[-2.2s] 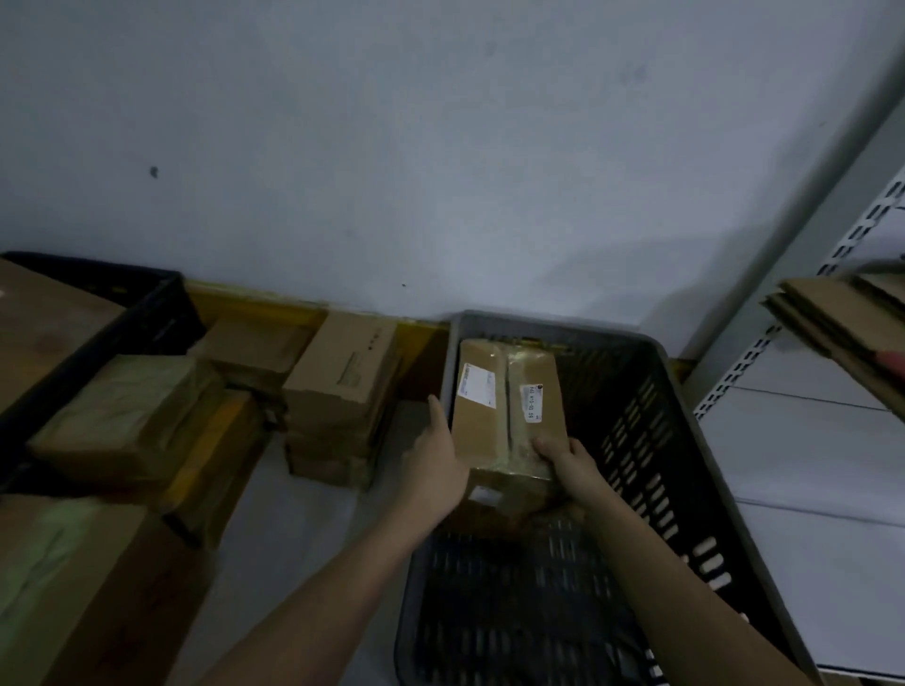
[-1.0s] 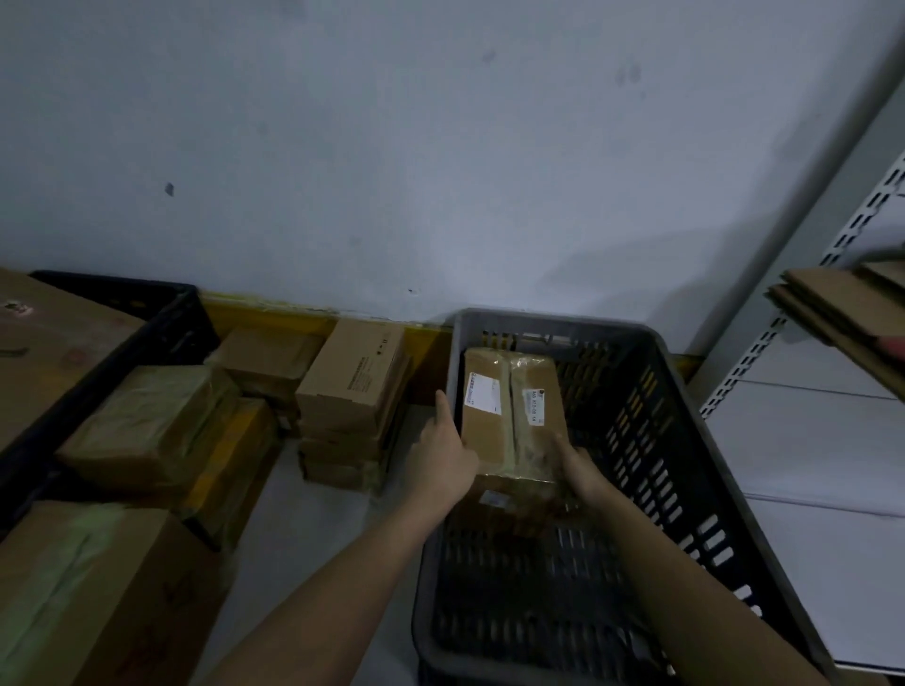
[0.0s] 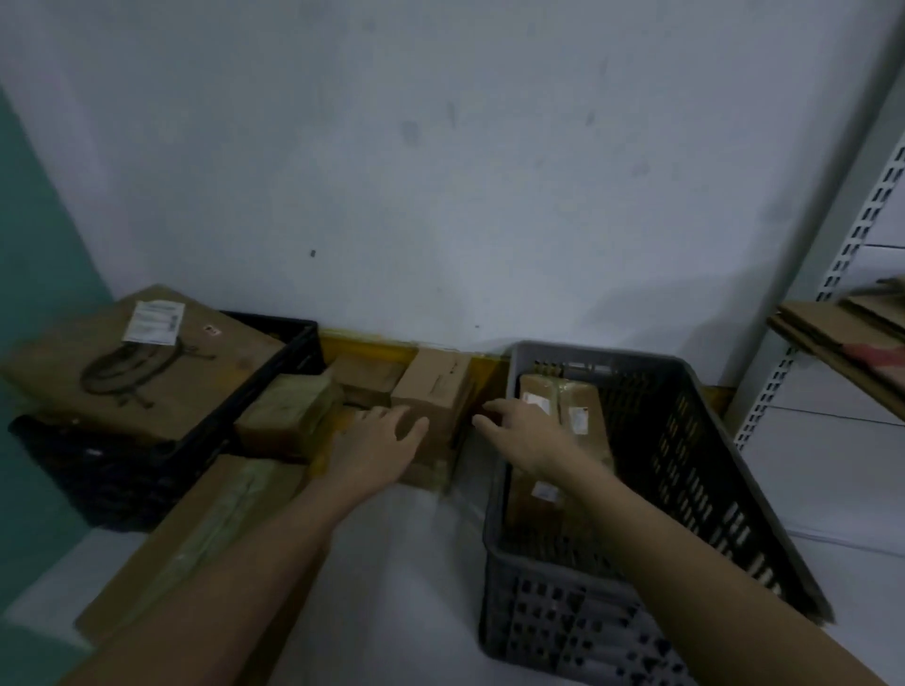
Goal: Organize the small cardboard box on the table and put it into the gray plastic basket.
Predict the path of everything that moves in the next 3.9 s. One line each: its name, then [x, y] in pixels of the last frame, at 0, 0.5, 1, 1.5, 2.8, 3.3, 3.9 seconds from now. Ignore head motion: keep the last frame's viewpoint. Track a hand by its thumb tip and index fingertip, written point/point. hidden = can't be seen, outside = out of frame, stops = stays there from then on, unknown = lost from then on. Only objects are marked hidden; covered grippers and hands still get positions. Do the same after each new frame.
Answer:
large cardboard box with yellow tape: [212, 552] [228, 572] [235, 568] [267, 610] [369, 495] [371, 405] [441, 276]
left hand: [423, 417]/[407, 406] [184, 502]/[161, 495] [166, 592]/[149, 559] [181, 613]/[196, 592] [243, 609]/[223, 483] [268, 474]/[303, 427] [439, 354]/[394, 318]
right hand: [471, 412]/[482, 402] [326, 495]/[325, 496] [214, 584]/[251, 569] [248, 619]/[268, 621] [383, 506]/[366, 518] [380, 465]/[414, 424] [475, 348]/[558, 322]

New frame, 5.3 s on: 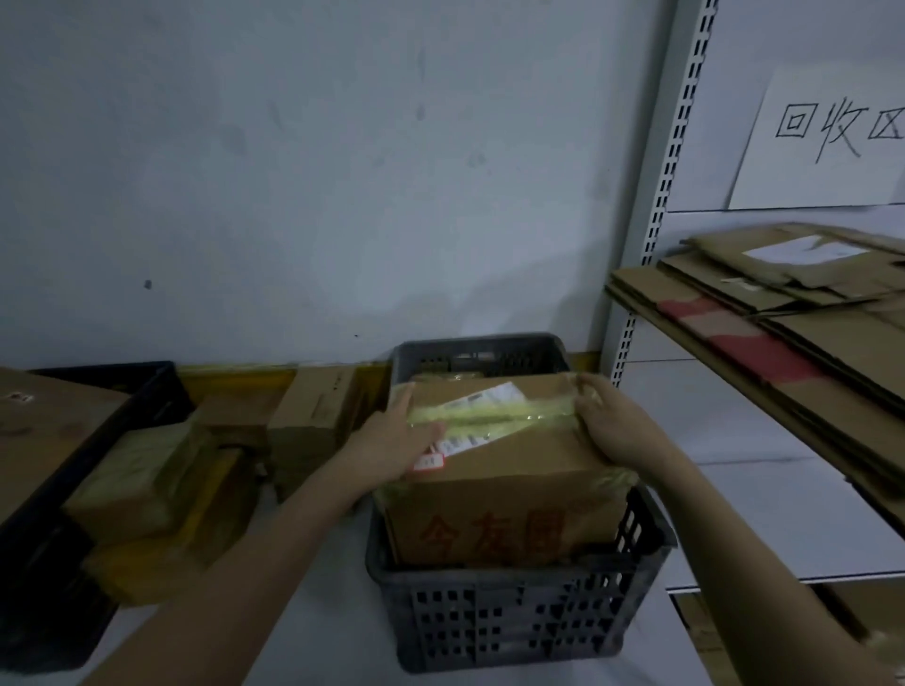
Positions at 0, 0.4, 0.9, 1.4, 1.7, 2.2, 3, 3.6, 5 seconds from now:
large cardboard box with yellow tape: [502, 460] [486, 513] [488, 515] [482, 522] [487, 509] stops
small cardboard box with printed text: [314, 410] [314, 410] [314, 410] [314, 410] [314, 410] [315, 401] [309, 352] [349, 322] [472, 369]
left hand: [441, 419]/[415, 378] [437, 517]/[432, 488] [434, 506]/[432, 487] [412, 485]/[411, 460] [303, 433]/[290, 413] [289, 418]/[293, 415] [289, 383]/[273, 362] [333, 323]/[339, 327] [417, 353]/[411, 341]
right hand: [578, 390]/[573, 375] [518, 511]/[538, 473] [519, 505]/[538, 472] [506, 463]/[524, 441] [371, 398]/[374, 383] [327, 416]/[338, 420] [330, 368]/[346, 362] [365, 377]/[363, 332] [521, 348]/[527, 352]

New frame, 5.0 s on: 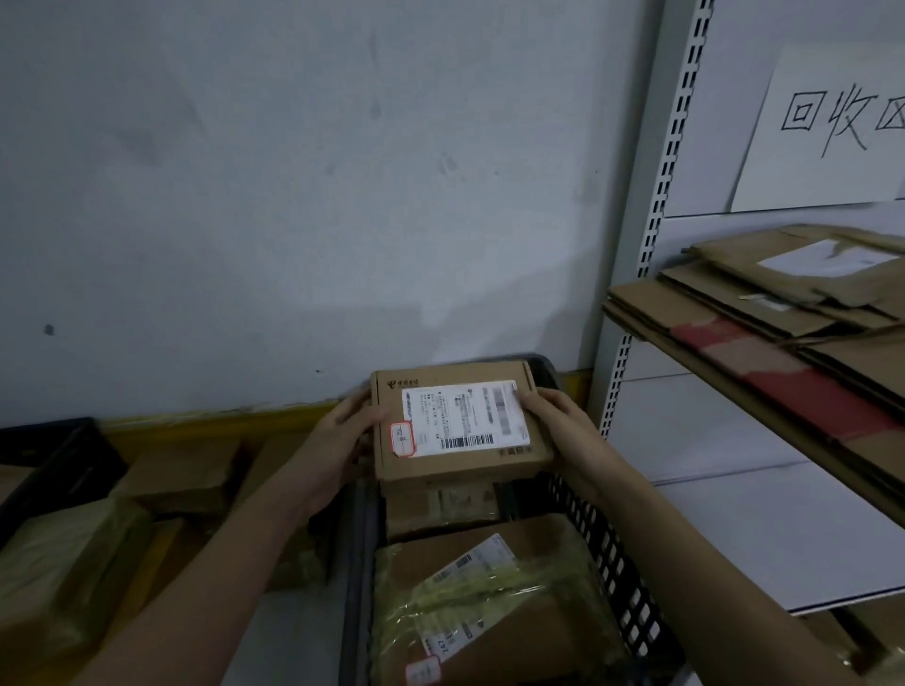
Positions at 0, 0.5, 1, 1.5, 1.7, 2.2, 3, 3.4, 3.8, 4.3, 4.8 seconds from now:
small cardboard box with printed text: [458, 420] [483, 409] [473, 416] [516, 416] [511, 425] [512, 464] stops
flat cardboard box with label and red stamp: [276, 474] [276, 474] [276, 474] [276, 474] [276, 474] [276, 474] [276, 474] [276, 474] [272, 488] [268, 483] [263, 447]
left hand: [389, 407]/[382, 386] [426, 418]/[420, 411] [462, 441]/[426, 412] [469, 471]/[462, 449] [458, 489]/[450, 473] [452, 490]/[455, 478] [443, 469]/[452, 451] [308, 451]/[308, 426] [235, 512]/[219, 495] [232, 515]/[224, 513] [223, 486]/[206, 483]
right hand: [517, 393]/[521, 392] [513, 413]/[516, 398] [463, 463]/[505, 393] [497, 438]/[536, 409] [495, 436]/[530, 414] [494, 486]/[514, 459] [498, 447]/[500, 434] [374, 417]/[377, 403] [294, 478]/[308, 474] [294, 511]/[299, 508] [294, 469]/[310, 456]

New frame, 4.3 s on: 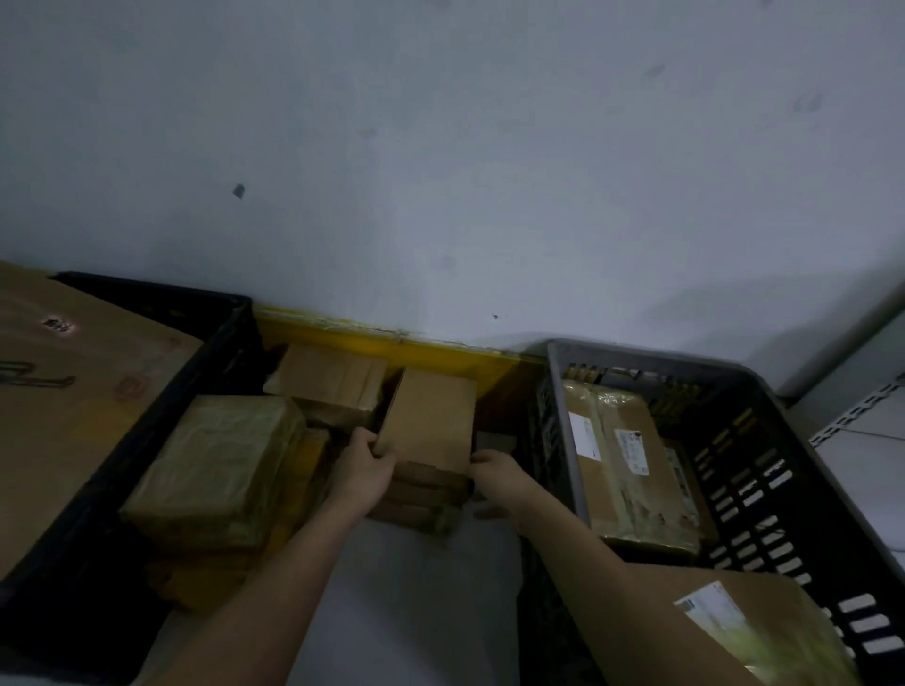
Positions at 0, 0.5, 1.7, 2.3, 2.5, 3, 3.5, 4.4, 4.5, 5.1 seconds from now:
flat cardboard box with label and red stamp: [428, 424] [455, 391] [552, 352] [599, 371] [634, 394] [743, 452] [692, 478] [688, 478] [689, 474] [695, 488]
left hand: [391, 449]/[380, 443] [421, 429]/[399, 418] [550, 389]/[542, 375] [606, 426]/[550, 370] [639, 441]/[597, 400] [670, 511]/[660, 493] [662, 507]/[658, 522] [660, 518]/[642, 520] [667, 522]/[656, 512] [504, 450]/[502, 428]
right hand: [463, 468]/[460, 462] [505, 435]/[513, 422] [655, 415]/[658, 384] [689, 423]/[695, 404] [726, 445]/[729, 428] [813, 498]/[810, 479] [727, 503]/[730, 479] [679, 509]/[670, 505] [687, 499]/[677, 496] [613, 426]/[599, 411]

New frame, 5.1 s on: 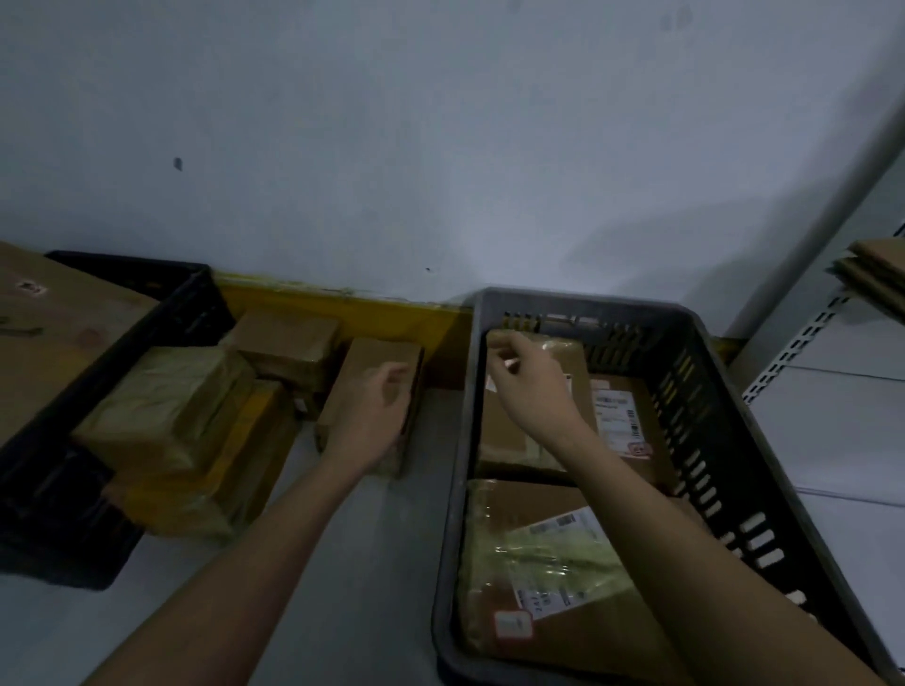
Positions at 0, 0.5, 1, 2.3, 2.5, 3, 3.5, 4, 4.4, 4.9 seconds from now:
flat cardboard box with label and red stamp: [372, 389] [362, 381] [358, 384] [354, 285] [366, 287] [399, 284] [471, 320] [574, 353] [648, 385] [626, 415]
left hand: [403, 383]/[407, 365] [331, 412]/[317, 397] [331, 408]/[322, 401] [379, 307]/[381, 306] [366, 324]/[367, 311] [368, 327]/[364, 310] [442, 353]/[419, 303] [549, 377]/[516, 342] [559, 444]/[557, 421] [548, 437]/[551, 435]
right hand: [494, 353]/[486, 342] [368, 393]/[397, 378] [381, 415]/[388, 416] [386, 375]/[387, 313] [375, 379]/[368, 337] [476, 338]/[487, 312] [526, 369]/[540, 339] [637, 398]/[647, 371] [712, 413]/[705, 388] [651, 451]/[655, 446]

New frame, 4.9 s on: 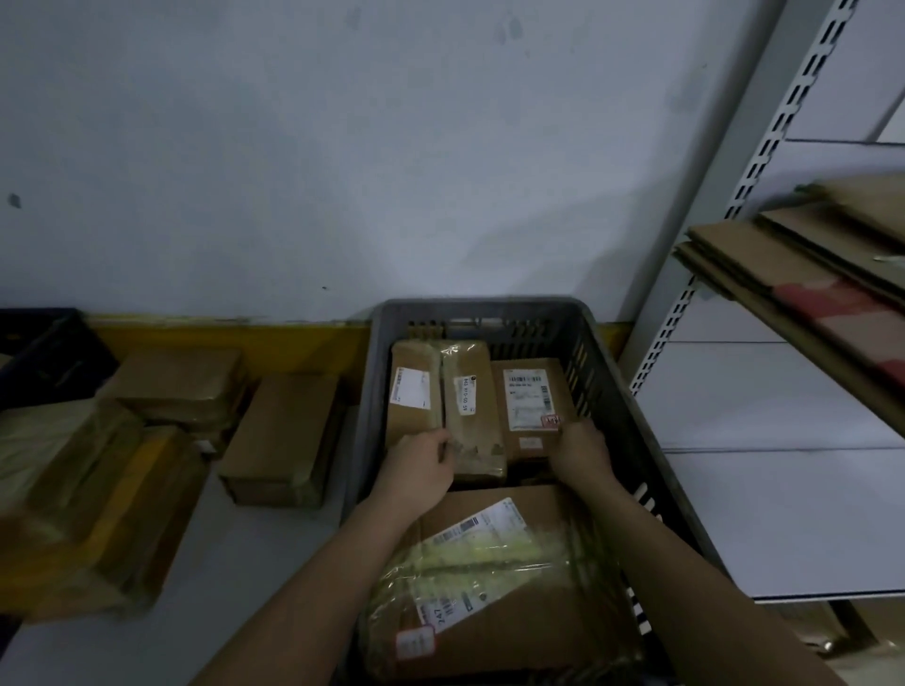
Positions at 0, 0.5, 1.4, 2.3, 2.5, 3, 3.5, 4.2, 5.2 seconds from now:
small taped cardboard box with blue-marked label: [280, 438] [280, 438] [280, 438] [269, 431] [268, 434] [240, 415] [232, 337] [256, 244] [342, 251]
left hand: [452, 442]/[457, 440] [451, 446]/[460, 437] [338, 402]/[353, 385] [238, 467]/[243, 450] [234, 454]/[231, 445] [184, 401]/[182, 405] [153, 340]/[155, 341] [249, 265]/[264, 266] [295, 268]/[266, 259]
right hand: [556, 440]/[562, 434] [507, 444]/[507, 438] [430, 376]/[420, 368] [289, 448]/[299, 450] [292, 448]/[303, 448] [276, 401]/[301, 392] [283, 336]/[312, 352] [247, 366]/[303, 253] [423, 275]/[423, 259]

